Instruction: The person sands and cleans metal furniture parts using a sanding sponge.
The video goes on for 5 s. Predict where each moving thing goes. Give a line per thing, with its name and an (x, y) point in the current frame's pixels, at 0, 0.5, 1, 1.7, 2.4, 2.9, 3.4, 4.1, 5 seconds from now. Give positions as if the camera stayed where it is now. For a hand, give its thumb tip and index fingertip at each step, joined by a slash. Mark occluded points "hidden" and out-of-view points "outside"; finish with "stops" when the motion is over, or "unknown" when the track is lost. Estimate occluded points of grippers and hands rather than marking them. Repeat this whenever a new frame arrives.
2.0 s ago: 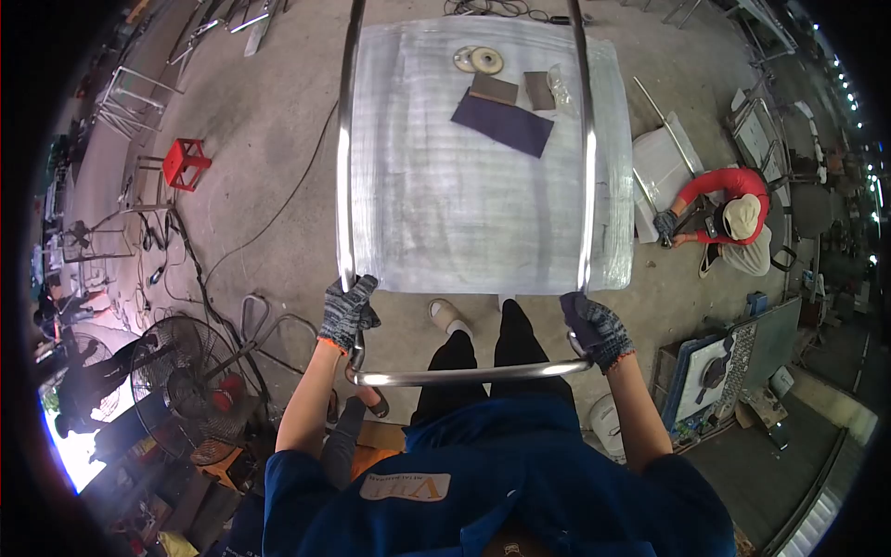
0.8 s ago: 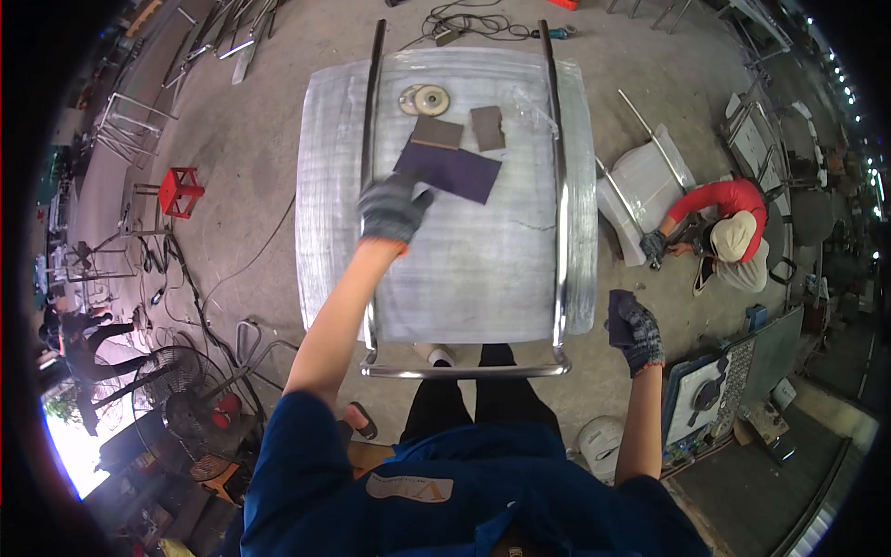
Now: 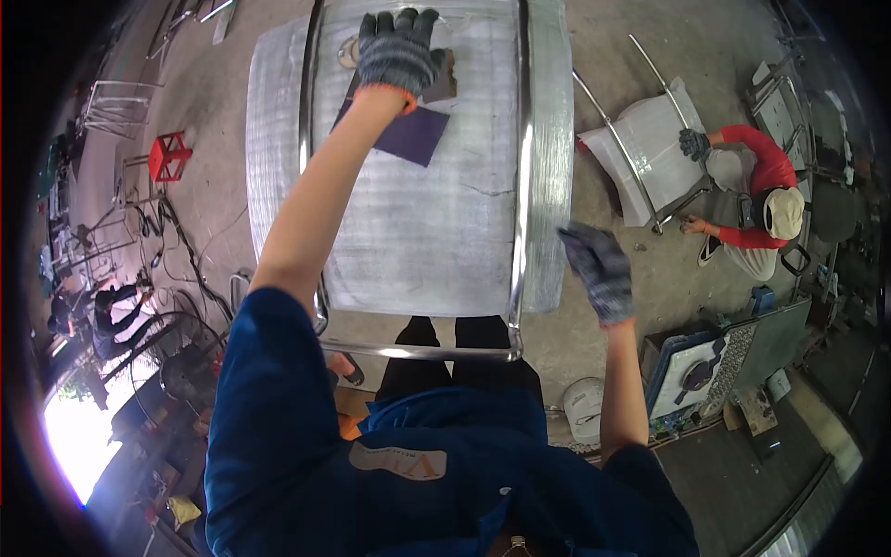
U-shaped chrome tube frame: (415, 352) (412, 351) (411, 352) (410, 347) (404, 347) (415, 328) (372, 351) (372, 351) (385, 341)
small purple sanding pad: (578, 244) (518, 259) (528, 182) (516, 327) (523, 353) (517, 347) (397, 327) (298, 185) (322, 323)
left hand: (434, 45)/(432, 10) (446, 363)/(439, 351) (451, 362)/(437, 355) (434, 369)/(419, 324) (434, 365)/(425, 315) (369, 370)/(320, 340) (356, 379)/(312, 368) (360, 354)/(338, 339) (394, 349)/(361, 344)
right hand: (573, 246)/(572, 232) (521, 257)/(520, 243) (530, 183)/(522, 172) (521, 324)/(511, 317) (502, 347)/(508, 342) (495, 340)/(496, 334) (389, 325)/(391, 328) (295, 198)/(296, 182) (314, 326)/(312, 323)

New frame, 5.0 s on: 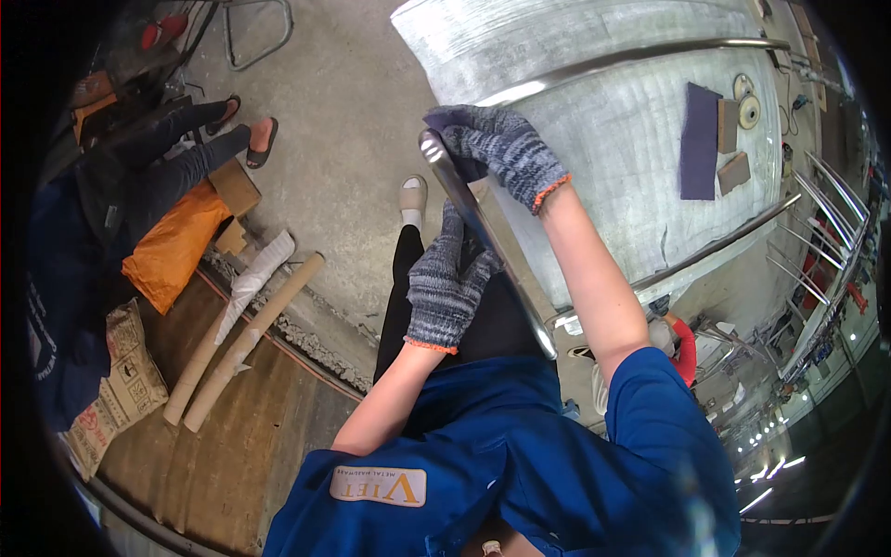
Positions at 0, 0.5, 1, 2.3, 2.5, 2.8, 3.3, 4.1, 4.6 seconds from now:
U-shaped chrome tube frame: (490, 244) (495, 248) (495, 248) (511, 248) (516, 240) (523, 234) (524, 236) (522, 248) (521, 304)
small purple sanding pad: (457, 142) (511, 251) (548, 319) (430, 165) (423, 141) (453, 119) (450, 201) (433, 144) (527, 340)
left hand: (487, 261)/(450, 209) (496, 270)/(430, 211) (450, 250)/(417, 207) (529, 288)/(511, 245) (531, 286)/(514, 255) (537, 287)/(520, 256) (539, 290)/(521, 257) (535, 285)/(522, 257) (497, 230)/(496, 206)
right hand: (446, 134)/(434, 120) (516, 249)/(494, 239) (556, 317)/(540, 309) (454, 166)/(416, 160) (437, 134)/(410, 134) (440, 124)/(429, 131) (479, 195)/(432, 188) (448, 136)/(419, 139) (532, 336)/(521, 330)

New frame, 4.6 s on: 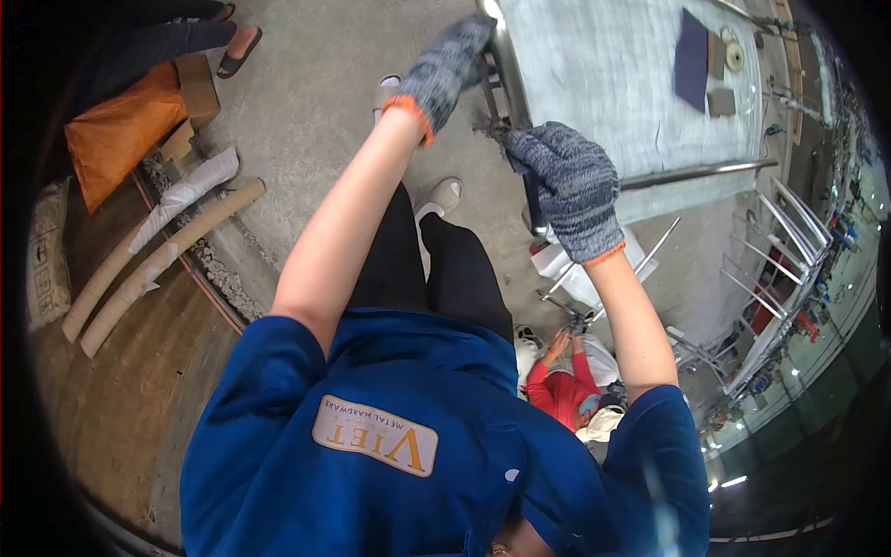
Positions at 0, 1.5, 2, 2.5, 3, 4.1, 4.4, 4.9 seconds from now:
U-shaped chrome tube frame: (518, 118) (509, 90) (510, 62) (515, 67) (503, 95) (483, 92) (472, 89) (466, 93)
small purple sanding pad: (523, 164) (506, 239) (512, 220) outside (570, 332) (612, 206) (610, 188) (592, 190)
left hand: (502, 30)/(498, 32) (514, 10)/(486, 15) outside/(479, 14) outside (547, 187)/(596, 131) (551, 186)/(534, 138) (543, 156)/(523, 116) (543, 159)/(526, 125)
right hand: (531, 159)/(516, 146) (535, 235)/(542, 231) (542, 203)/(549, 211) outside (585, 334)/(591, 328) (608, 217)/(610, 205) (613, 187)/(617, 181) (599, 201)/(599, 188)

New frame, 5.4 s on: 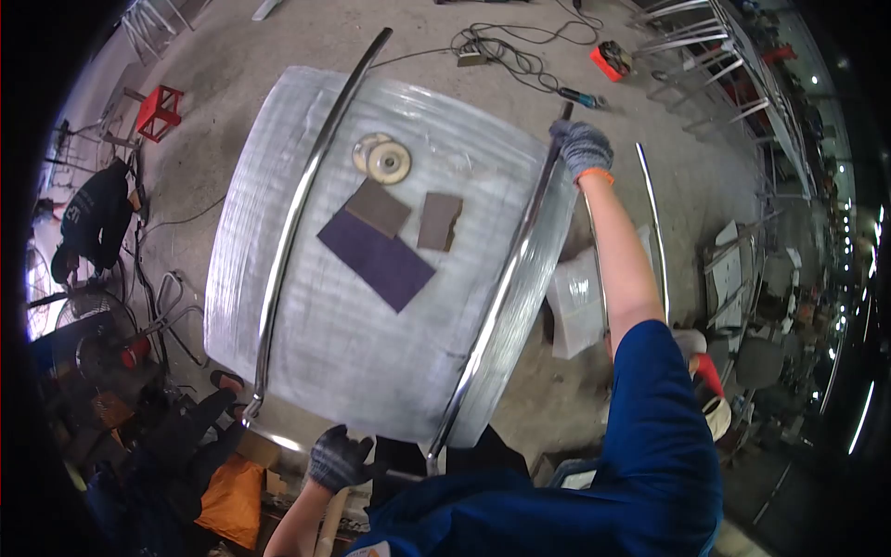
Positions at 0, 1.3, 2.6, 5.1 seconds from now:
U-shaped chrome tube frame: (334, 457) (325, 450) (336, 457) (469, 334)
small purple sanding pad: (558, 132) (529, 211) (561, 112) (550, 153)
right hand: (555, 133)/(559, 134) (532, 192)/(536, 190) (554, 114)/(558, 114) (539, 170)/(539, 168)

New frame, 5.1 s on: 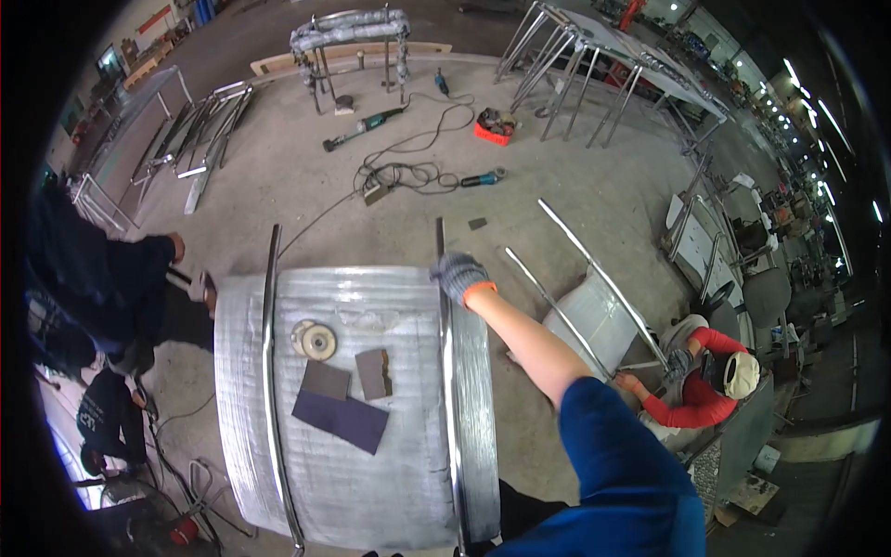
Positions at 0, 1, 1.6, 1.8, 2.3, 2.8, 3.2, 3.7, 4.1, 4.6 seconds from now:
U-shaped chrome tube frame: (454, 446) outside outside outside outside outside stops
small purple sanding pad: (440, 272) (450, 428) (454, 489) (461, 548) (356, 552) (292, 514) (286, 455) (282, 424) (280, 310) (278, 305)
left hand: outside/(400, 556) outside outside outside outside outside/(246, 551) (241, 544)/(234, 535) (258, 487)/(240, 464) (262, 451)/(241, 427) (260, 448)/(243, 426)
right hand: (436, 292)/(438, 288) (454, 433)/(446, 430) (455, 502)/(453, 496) (464, 548)/(459, 543) (344, 549)/(333, 540) (286, 515)/(296, 512) (284, 465)/(292, 461) (274, 430)/(289, 425) (271, 316)/(285, 309) (275, 299)/(278, 296)

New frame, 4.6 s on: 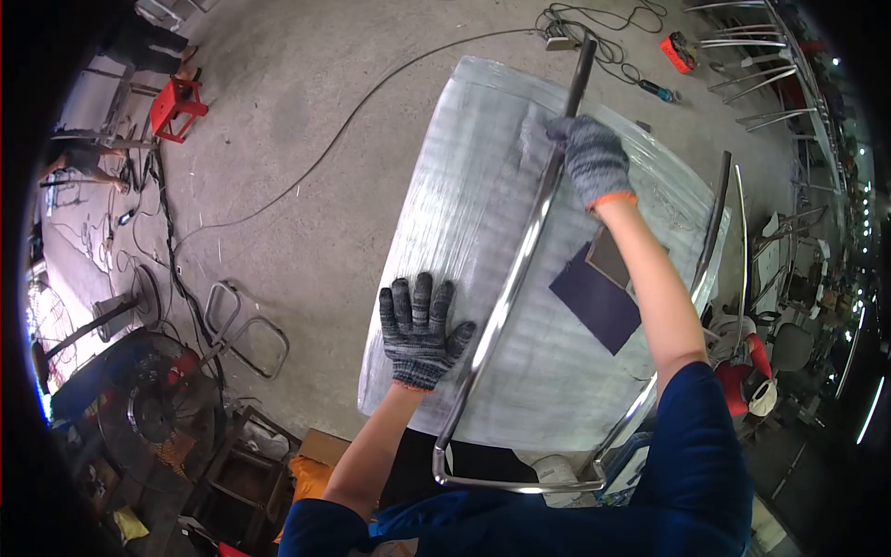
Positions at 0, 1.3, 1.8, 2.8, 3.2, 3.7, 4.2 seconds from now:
U-shaped chrome tube frame: (521, 486) (521, 486) (521, 486) (520, 454) (527, 460) (526, 524) outside
small purple sanding pad: (558, 131) (493, 347) (472, 384) (598, 471) (609, 484) outside outside
left hand: (469, 325)/(444, 286) (452, 329)/(439, 299) (394, 443)/(382, 429) (539, 502)/(534, 473) (545, 492)/(532, 473) (509, 522)/(512, 509) outside
right hand: (562, 123)/(558, 119) (485, 350)/(483, 342) (462, 390)/(474, 383) (614, 460)/(604, 460) (621, 471)/(612, 471) outside outside

